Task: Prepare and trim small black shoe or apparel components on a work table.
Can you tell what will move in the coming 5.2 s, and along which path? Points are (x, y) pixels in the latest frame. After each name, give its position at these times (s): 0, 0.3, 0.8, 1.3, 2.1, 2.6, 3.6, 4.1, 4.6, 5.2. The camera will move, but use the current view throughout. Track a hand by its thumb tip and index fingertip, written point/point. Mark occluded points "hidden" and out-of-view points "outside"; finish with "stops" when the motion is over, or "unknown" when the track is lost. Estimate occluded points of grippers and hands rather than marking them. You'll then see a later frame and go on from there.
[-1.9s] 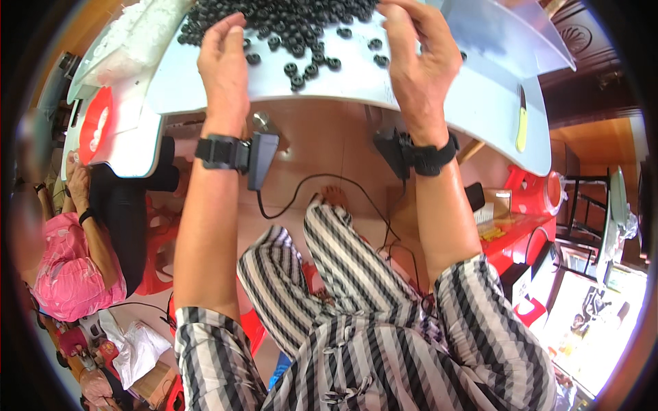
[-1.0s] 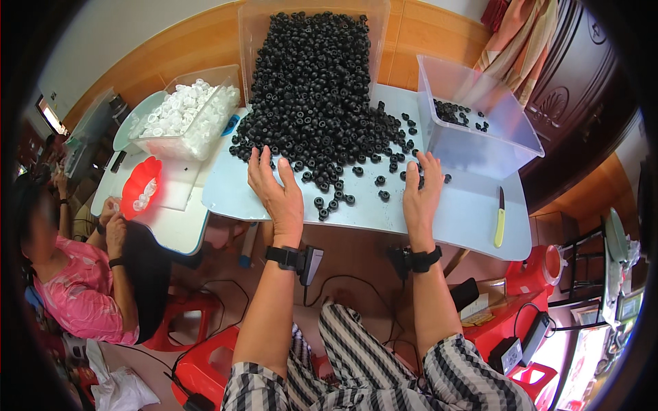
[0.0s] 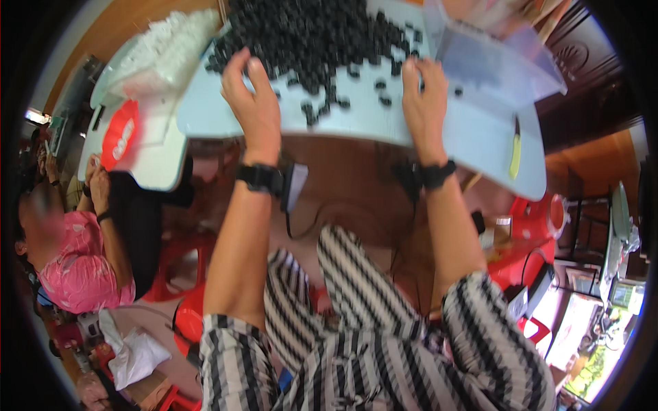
left hand: (258, 63)/(248, 53) (244, 156)/(259, 156) (313, 289)/(313, 285) (341, 326)/(331, 323) (352, 341)/(347, 340) (294, 326)/(291, 322) (314, 272)/(309, 269) (146, 256)/(152, 253) (349, 264)/(348, 257) (396, 204)/(396, 203)
right hand: (406, 70)/(410, 62) (414, 66)/(421, 60) (403, 59)/(409, 60) (408, 63)/(410, 61) (407, 97)/(410, 73) (383, 124)/(398, 96) (373, 116)/(392, 95) (374, 144)/(387, 114) (367, 121)/(384, 98) (379, 109)/(397, 87)

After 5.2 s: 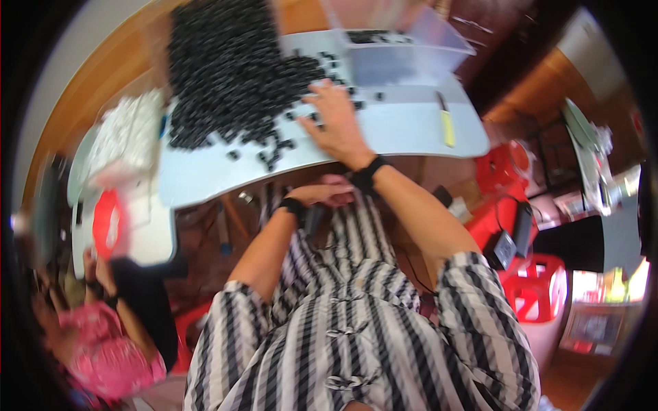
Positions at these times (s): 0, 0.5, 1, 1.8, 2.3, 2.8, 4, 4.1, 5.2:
left hand: (349, 190)/(351, 190) (368, 178)/(372, 175) (376, 197)/(378, 194) (309, 193)/(320, 195) (315, 218)/(318, 219) (328, 211)/(319, 205) (334, 209)/(339, 205) (332, 209)/(336, 206) (307, 212)/(303, 208)
right hand: (300, 121)/(308, 100) (305, 119)/(308, 97) (313, 112)/(315, 93) (310, 117)/(315, 97) (292, 124)/(296, 103) (298, 113)/(303, 93) (326, 111)/(333, 92) (323, 112)/(329, 92) (304, 125)/(308, 103)

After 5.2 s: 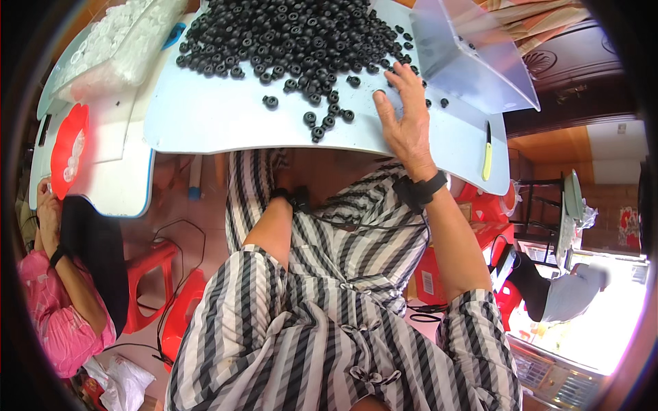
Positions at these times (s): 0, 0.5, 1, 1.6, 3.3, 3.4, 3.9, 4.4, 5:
small knife with yellow-green handle: (487, 151) (487, 151) (487, 151) (487, 151) (487, 151) (493, 143) (486, 147) (506, 147) (435, 132)
small black round plastic component: hidden hidden hidden hidden (376, 100) (374, 97) (379, 98) (349, 113) (354, 112)
left hand: (300, 175)/(296, 169) (300, 180)/(300, 176) (302, 180)/(300, 176) (291, 166)/(288, 160) (377, 109)/(383, 98) (374, 106)/(381, 93) (374, 106)/(381, 93) (346, 121)/(350, 106) (341, 115)/(349, 104)

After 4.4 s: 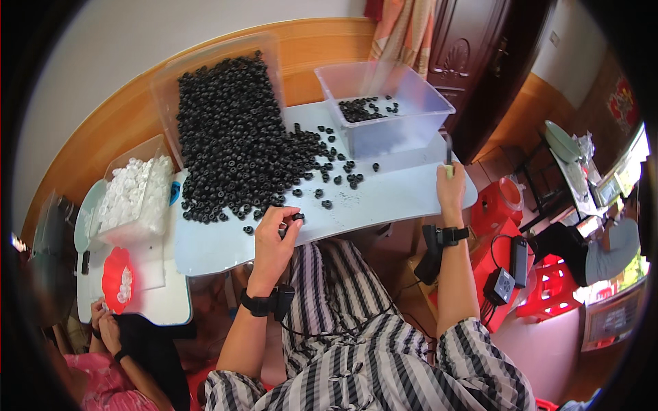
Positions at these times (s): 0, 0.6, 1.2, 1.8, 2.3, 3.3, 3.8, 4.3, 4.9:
small knife with yellow-green handle: (449, 164) (352, 202) (347, 205) (421, 167) (419, 171) (432, 176) stops
small black round plastic component: (298, 217) (293, 217) (324, 213) (376, 183) (406, 167) (420, 179) (423, 175) (420, 167) (416, 168)
left hand: (299, 223)/(296, 211) (284, 223)/(289, 213) (326, 217)/(324, 208) (331, 293)/(330, 289) (337, 311)/(339, 311) (326, 354)/(327, 353) (305, 333)/(308, 328) (324, 284)/(323, 276) (294, 223)/(297, 214)
right hand: (443, 167)/(448, 163) (350, 197)/(337, 202) (331, 210)/(332, 213) (408, 164)/(410, 165) (409, 163)/(409, 165) (419, 178)/(418, 180) (428, 174)/(426, 175) (427, 168)/(423, 167) (423, 169)/(420, 168)

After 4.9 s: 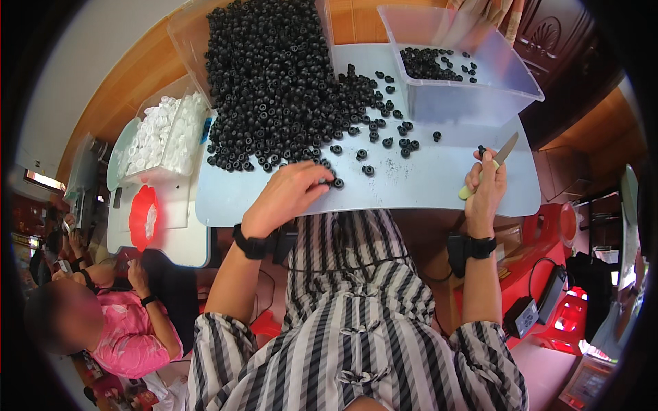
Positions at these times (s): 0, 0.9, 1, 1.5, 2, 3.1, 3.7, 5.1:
small knife with yellow-green handle: (492, 164) (493, 162) (493, 163) (494, 167) (432, 157) (392, 137) (367, 151) (385, 153)
small black round plastic component: (481, 150) (482, 149) (481, 149) (481, 151) (407, 150) (369, 151) (344, 162) (351, 161)
left hand: (323, 186)/(328, 176) (348, 175)/(350, 171) (345, 169)/(348, 164) (294, 137)/(302, 131) (288, 180)/(286, 185) (370, 164)/(365, 148) (348, 174)/(344, 163) (346, 167)/(354, 153)
right hand: (489, 155)/(485, 151) (488, 154)/(485, 150) (488, 154)/(485, 150) (486, 158)/(486, 154) (413, 158)/(414, 147) (377, 145)/(375, 148) (354, 153)/(351, 155) (362, 163)/(361, 157)

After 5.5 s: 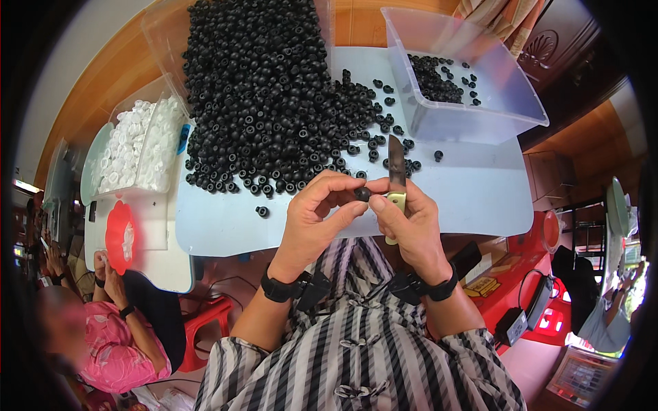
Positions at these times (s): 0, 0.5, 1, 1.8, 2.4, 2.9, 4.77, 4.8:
small knife with yellow-green handle: (396, 190) (399, 189) (397, 187) (381, 206) (382, 206) (424, 168) (395, 209) (386, 206)
small black round plastic component: (362, 194) (365, 196) (366, 194) (360, 196) (361, 195) (417, 78) hidden hidden
left hand: (361, 206)/(363, 181) (364, 209)/(365, 188) (364, 207)/(366, 186) (357, 208)/(358, 187) (357, 206)/(358, 189) (419, 94)/(412, 79) (363, 220)/(366, 199) (362, 218)/(364, 198)
right hand: (374, 198)/(370, 188) (379, 192)/(374, 191) (377, 196)/(377, 195) (369, 218)/(381, 190) (371, 213)/(392, 170) (416, 177)/(412, 170) (388, 208)/(386, 205) (385, 214)/(385, 207)

